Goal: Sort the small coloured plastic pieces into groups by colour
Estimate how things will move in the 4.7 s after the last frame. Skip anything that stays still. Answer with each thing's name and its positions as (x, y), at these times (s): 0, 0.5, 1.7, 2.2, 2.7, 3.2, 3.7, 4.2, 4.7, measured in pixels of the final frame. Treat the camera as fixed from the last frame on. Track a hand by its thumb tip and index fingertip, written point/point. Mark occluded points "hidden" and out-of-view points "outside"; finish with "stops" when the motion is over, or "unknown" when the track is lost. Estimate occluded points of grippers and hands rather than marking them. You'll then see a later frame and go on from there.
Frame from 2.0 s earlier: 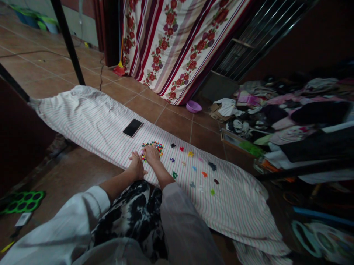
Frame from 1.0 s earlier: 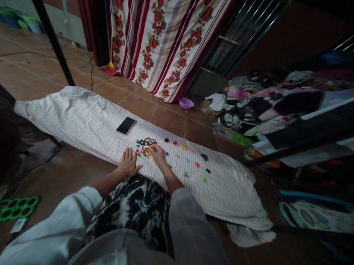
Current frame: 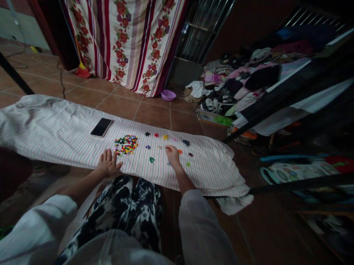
dark grey plastic piece: (166, 148) (187, 145) (186, 143) hidden hidden hidden hidden hidden hidden
right hand: (168, 150)/(164, 147) (187, 148)/(185, 145) (188, 145)/(186, 143) (161, 143)/(159, 142) (133, 148)/(130, 147) (122, 149)/(120, 147) (121, 150)/(119, 149) (120, 148)/(118, 147) (125, 149)/(123, 147)

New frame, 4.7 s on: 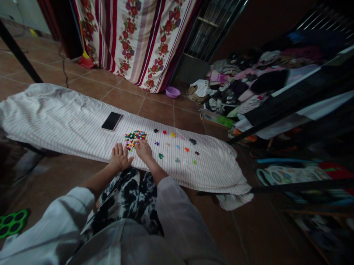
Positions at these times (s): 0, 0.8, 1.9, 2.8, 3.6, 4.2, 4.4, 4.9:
light blue plastic piece: (136, 144) (172, 145) (178, 146) hidden hidden hidden hidden hidden
right hand: (136, 145)/(135, 142) (175, 147)/(171, 144) (179, 148)/(176, 144) (156, 145)/(153, 144) (143, 146)/(139, 144) (139, 147)/(137, 145) stops

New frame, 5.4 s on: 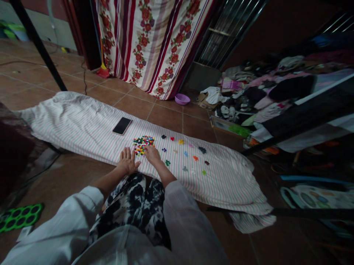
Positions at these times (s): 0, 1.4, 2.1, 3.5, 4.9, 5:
light blue plastic piece: (145, 148) (185, 152) (187, 153) (186, 154) hidden hidden
right hand: (146, 151)/(142, 150) (186, 154)/(182, 151) (189, 156)/(186, 152) (185, 155)/(182, 153) (189, 170)/(186, 167) (185, 170)/(182, 167)

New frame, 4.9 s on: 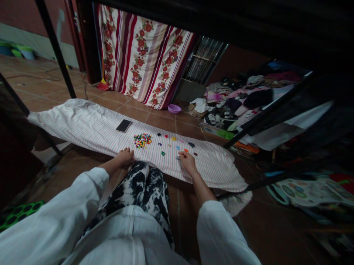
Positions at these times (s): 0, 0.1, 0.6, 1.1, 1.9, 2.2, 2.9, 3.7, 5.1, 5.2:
light blue plastic piece: hidden hidden hidden hidden hidden hidden (143, 140) (159, 143) (177, 148) (178, 148)
left hand: (134, 158)/(133, 153) (134, 155)/(132, 154) (131, 144)/(131, 144) (132, 142)/(133, 141) stops
right hand: (181, 156)/(178, 154) (178, 155)/(175, 154) (158, 150)/(155, 149) (146, 143)/(144, 143) (144, 143)/(142, 143) (144, 142)/(142, 143) (144, 142)/(143, 142) (159, 143)/(159, 143) (177, 150)/(176, 147) (178, 150)/(176, 147)

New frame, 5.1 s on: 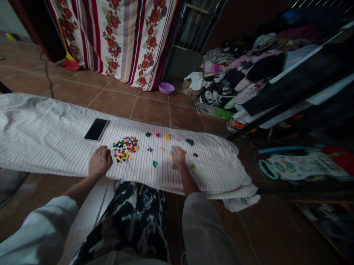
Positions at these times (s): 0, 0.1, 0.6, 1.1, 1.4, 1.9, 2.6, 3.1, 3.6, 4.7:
red plastic piece: hidden hidden hidden hidden hidden hidden hidden hidden (125, 146) (148, 138)
right hand: (172, 152)/(170, 147) (172, 151)/(171, 147) (173, 152)/(172, 147) (172, 151)/(172, 147) (157, 151)/(154, 147) (131, 151)/(128, 150) (127, 147)/(123, 147) (127, 148)/(124, 149) (126, 149)/(124, 149) (149, 140)/(145, 139)

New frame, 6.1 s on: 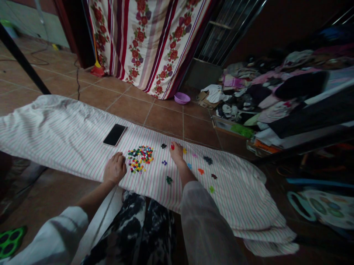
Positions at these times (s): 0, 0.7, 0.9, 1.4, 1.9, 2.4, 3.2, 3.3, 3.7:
green plastic piece: hidden hidden hidden hidden (151, 154) (157, 153) (183, 169) (175, 171) (168, 175)
left hand: (123, 164)/(125, 160) (123, 163)/(125, 160) (123, 163)/(125, 160) (123, 163)/(125, 160) (123, 163)/(125, 161) (123, 163)/(125, 161) (124, 166)/(125, 160) (124, 168)/(126, 160) (123, 172)/(126, 164)
right hand: (172, 148)/(170, 144) (169, 150)/(166, 147) (159, 154)/(156, 152) (151, 156)/(150, 154) (152, 155)/(149, 155) (158, 156)/(156, 154) (185, 174)/(180, 169) (178, 175)/(173, 171) (170, 179)/(165, 174)

